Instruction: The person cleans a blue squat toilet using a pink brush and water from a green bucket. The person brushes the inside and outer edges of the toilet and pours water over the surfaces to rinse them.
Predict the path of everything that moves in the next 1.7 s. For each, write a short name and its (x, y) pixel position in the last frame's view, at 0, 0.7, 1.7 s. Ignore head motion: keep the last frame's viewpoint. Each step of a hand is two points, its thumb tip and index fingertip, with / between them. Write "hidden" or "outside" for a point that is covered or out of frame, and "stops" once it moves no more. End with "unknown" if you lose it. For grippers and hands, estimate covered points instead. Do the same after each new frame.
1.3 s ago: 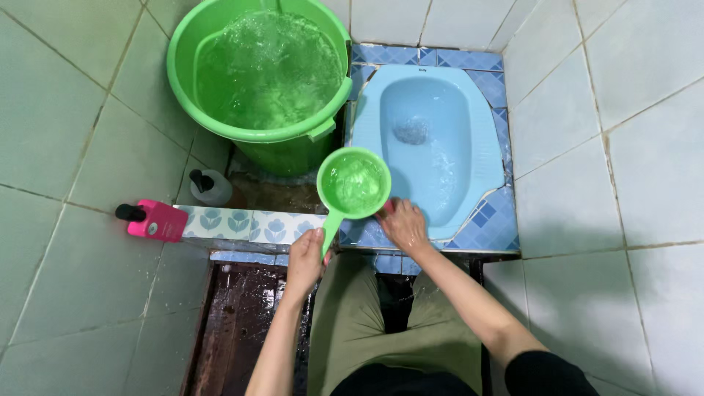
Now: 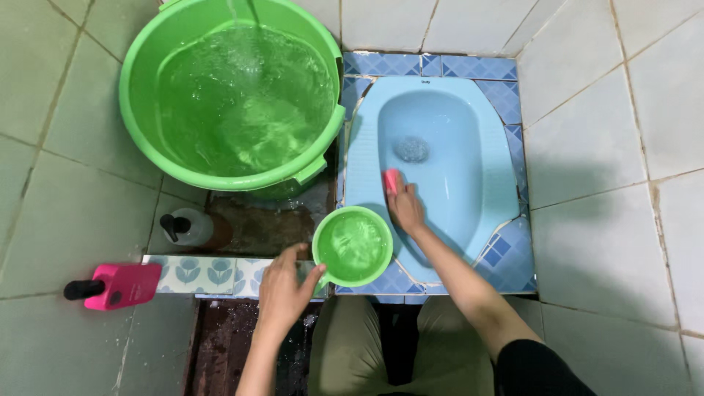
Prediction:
pink scrub brush: (392, 181) (422, 153) (417, 153)
left hand: (323, 262)/(304, 245) (376, 201)/(369, 136) (383, 194)/(377, 127)
right hand: (390, 193)/(399, 172) (432, 153)/(423, 154) (422, 157)/(419, 155)

